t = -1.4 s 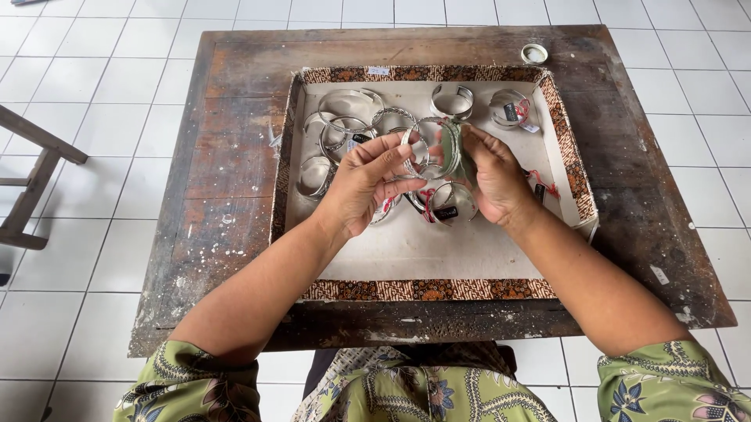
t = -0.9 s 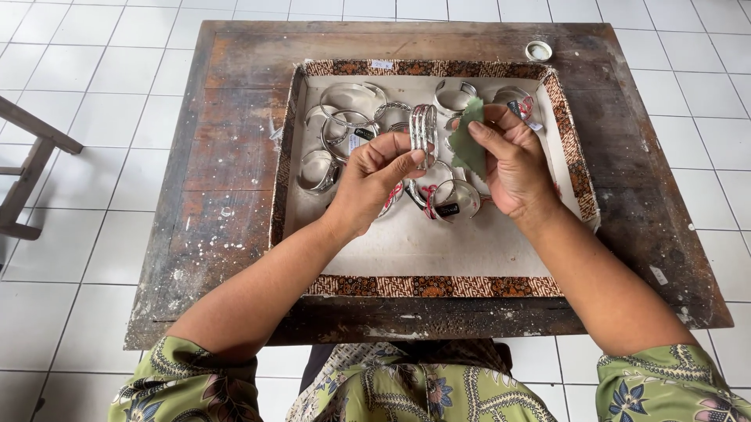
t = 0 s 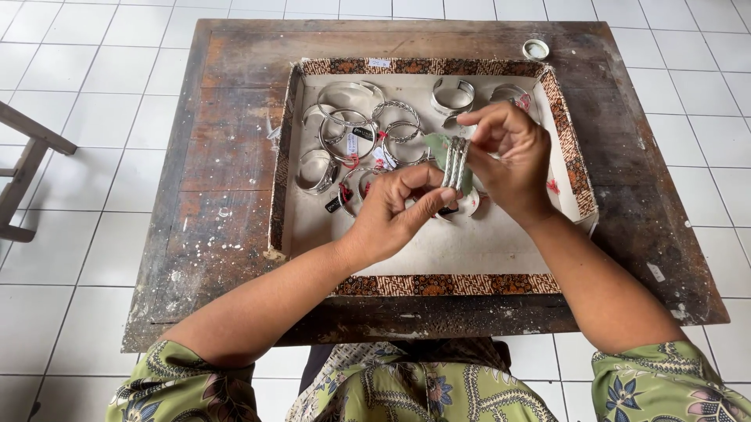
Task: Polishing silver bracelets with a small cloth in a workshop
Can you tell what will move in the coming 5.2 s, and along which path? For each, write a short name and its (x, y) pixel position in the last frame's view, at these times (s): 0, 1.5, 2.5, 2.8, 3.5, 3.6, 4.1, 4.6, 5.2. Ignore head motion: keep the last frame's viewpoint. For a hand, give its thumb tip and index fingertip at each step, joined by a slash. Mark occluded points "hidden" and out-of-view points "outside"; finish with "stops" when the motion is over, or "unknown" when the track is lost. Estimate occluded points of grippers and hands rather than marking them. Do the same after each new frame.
small green polishing cloth: (446, 156) (459, 147) (425, 162) (436, 155) (425, 167) (425, 168) (433, 177) (429, 176) (447, 168)
ribbed multi-band silver bracelet: (454, 163) (430, 138) (421, 143) (428, 145) (419, 148) (419, 148) (422, 154) (418, 149) (436, 155)
left hand: (459, 192)/(456, 200) (433, 171)/(430, 171) (429, 172)/(427, 173) (445, 183)/(437, 179) (422, 160)/(416, 121) (422, 158)/(413, 120) (428, 168)/(409, 123) (420, 162)/(402, 123) (454, 186)/(435, 124)
right hand: (454, 140)/(477, 143) (446, 133)/(462, 133) (426, 152)/(425, 153) (442, 148)/(435, 153) (434, 162)/(428, 167) (433, 161)/(429, 167) (447, 175)/(440, 178) (441, 178)/(432, 176) (454, 167)/(446, 178)

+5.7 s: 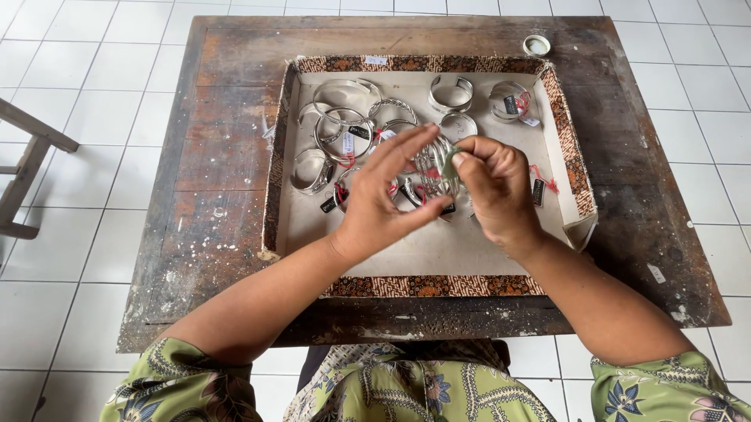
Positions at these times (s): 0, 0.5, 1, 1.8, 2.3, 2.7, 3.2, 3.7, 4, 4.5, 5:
small green polishing cloth: (451, 164) (451, 167) (434, 162) (426, 167) (427, 139) (420, 176) (409, 167) (499, 86) (502, 105) (480, 115) (441, 142)
ribbed multi-band silver bracelet: (435, 162) (434, 166) (409, 147) (409, 152) (411, 151) (413, 157) (413, 149) (393, 141) (404, 147) (414, 149) hidden
split-band silver cuff bracelet: (508, 101) (508, 101) (508, 101) (508, 101) (508, 101) (508, 101) (508, 101) (508, 101) (508, 101) (461, 126) (426, 138)
left hand: (452, 197)/(435, 128) (445, 194)/(450, 135) (420, 179)/(409, 114) (421, 180)/(406, 116) (426, 179)/(403, 113) (428, 185)/(416, 119) (419, 180)/(399, 129) (401, 157)/(374, 117) (427, 173)/(400, 112) (415, 187)/(432, 128) (430, 184)/(412, 115)
right hand: (453, 160)/(444, 168) (443, 148)/(437, 159) (438, 163)/(430, 165) (436, 175)/(427, 176) (443, 142)/(431, 136) (430, 154)/(427, 167) (425, 158)/(420, 169) (502, 85)/(501, 99) (516, 109)/(510, 105) (485, 110)/(484, 124) (439, 153)/(439, 156)

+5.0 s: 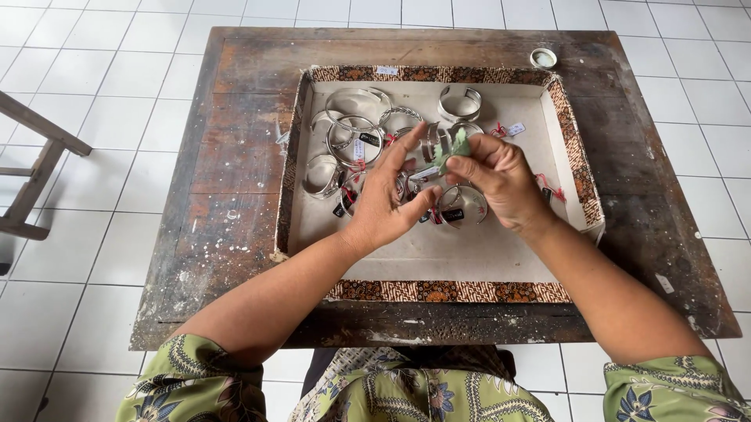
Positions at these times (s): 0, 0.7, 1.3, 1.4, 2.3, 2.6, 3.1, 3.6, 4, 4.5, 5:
small green polishing cloth: (452, 149) (447, 161) (445, 167) (443, 159) (443, 169) (442, 160) (438, 162) (432, 167) (433, 174) (437, 175) (431, 169)
split-band silver cuff bracelet: (439, 144) (429, 158) (429, 155) (423, 148) (431, 157) (425, 156) (426, 156) (427, 151) (430, 153) (429, 162) (420, 162)
right hand: (450, 159)/(450, 163) (447, 171)/(444, 183) (463, 152)/(448, 168) (467, 152)/(443, 160) (448, 160)/(445, 173) (458, 141)/(447, 156) (439, 166)/(439, 169) (450, 159)/(435, 159) (439, 170)/(432, 174) (437, 171)/(435, 176) (444, 165)/(426, 164)

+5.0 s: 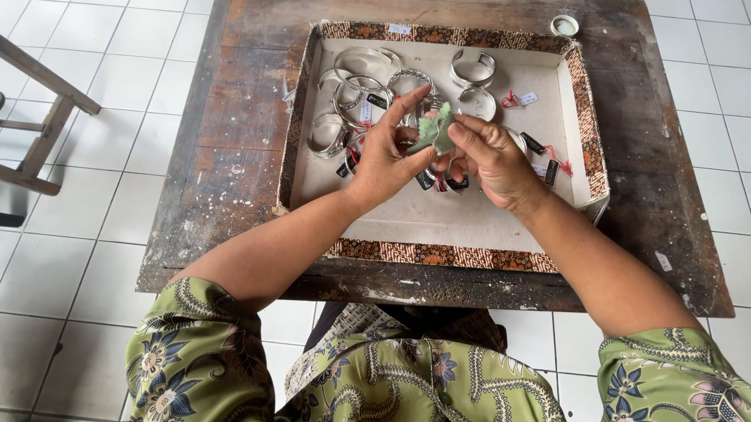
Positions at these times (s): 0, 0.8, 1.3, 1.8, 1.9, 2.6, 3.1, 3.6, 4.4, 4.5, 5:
small green polishing cloth: (437, 130) (451, 142) (458, 147) (444, 138) (448, 142) (448, 128) (450, 123) (440, 131) (462, 124) (462, 118) (488, 95)
split-band silver cuff bracelet: (425, 118) (436, 120) (437, 120) (432, 116) (434, 116) (438, 113) (439, 111) (437, 110) (442, 119) stops
left hand: (438, 147)/(422, 91) (446, 152)/(428, 94) (448, 154)/(429, 91) (442, 149)/(421, 89) (444, 149)/(423, 89) (441, 134)/(431, 99) (451, 148)/(428, 91) (434, 119)/(429, 99) (441, 142)/(420, 75) (424, 123)/(430, 89) (422, 113)/(423, 90)
right hand: (450, 126)/(432, 125) (448, 139)/(451, 138) (447, 139)/(450, 142) (449, 137)/(430, 111) (447, 137)/(439, 126) (448, 125)/(445, 135) (451, 110)/(444, 121) (442, 128)/(438, 135) (474, 101)/(464, 118) (479, 100)/(465, 115) (509, 79)/(496, 88)

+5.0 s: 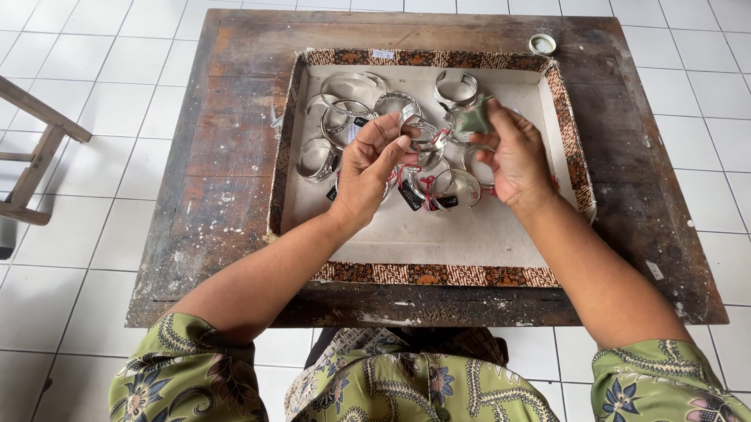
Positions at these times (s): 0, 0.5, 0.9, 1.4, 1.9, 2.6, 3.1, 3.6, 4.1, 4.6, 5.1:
small green polishing cloth: (473, 117) (448, 111) (457, 124) (449, 122) (443, 134) (446, 130) (443, 128) (445, 137) (435, 153) (434, 149) (446, 133)
split-band silver cuff bracelet: (424, 143) (431, 144) (439, 148) (440, 152) (445, 160) (453, 154) (439, 170) (442, 158) (441, 171) (447, 166) (454, 156)
left hand: (408, 138)/(409, 115) (429, 155)/(429, 135) (438, 171)/(439, 175) (435, 166)/(445, 172) (444, 175)/(446, 184) (448, 181)/(451, 190) (438, 160)/(443, 175) (443, 173)/(447, 167) (441, 169)/(442, 168) (454, 201)/(453, 198) (447, 183)/(448, 180)
right hand: (492, 101)/(480, 110) (449, 138)/(440, 113) (462, 134)/(452, 124) (456, 132)/(441, 122) (454, 138)/(441, 128) (448, 136)/(443, 125) (441, 153)/(428, 146) (450, 143)/(439, 130) (448, 148)/(428, 138) (432, 149)/(424, 146) (457, 134)/(446, 126)

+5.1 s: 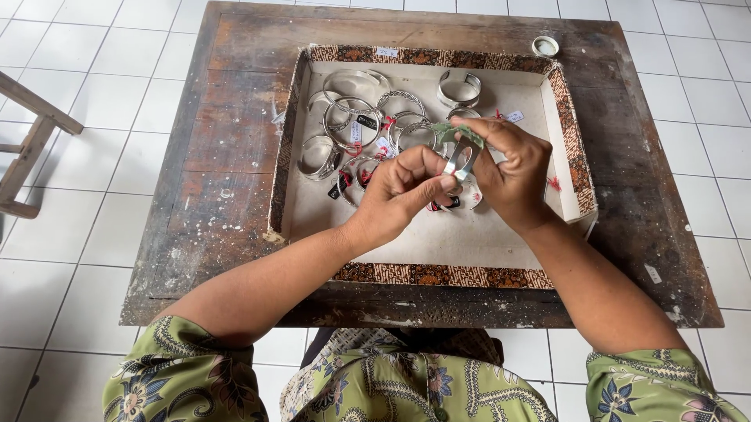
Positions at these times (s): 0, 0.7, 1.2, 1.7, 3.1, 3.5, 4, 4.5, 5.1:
small green polishing cloth: (453, 132) (449, 149) (444, 147) (441, 145) (440, 152) (452, 131) (448, 140) (459, 135) (424, 163)
split-band silver cuff bracelet: (460, 156) (453, 167) (454, 163) (462, 159) (455, 172) (451, 153) (446, 156) (433, 133) (416, 137)
left hand: (453, 183)/(453, 180) (449, 181)/(448, 179) (456, 195)/(449, 192) (456, 195)/(454, 192) (459, 204)/(453, 203) (443, 168)/(444, 169) (448, 185)/(443, 184) (403, 132)/(416, 124) (406, 132)/(410, 109)
right hand: (463, 134)/(453, 126) (463, 148)/(450, 133) (455, 150)/(442, 140) (445, 142)/(442, 142) (438, 153)/(429, 152) (464, 131)/(451, 120) (463, 138)/(441, 123) (448, 146)/(454, 127) (417, 167)/(428, 160)

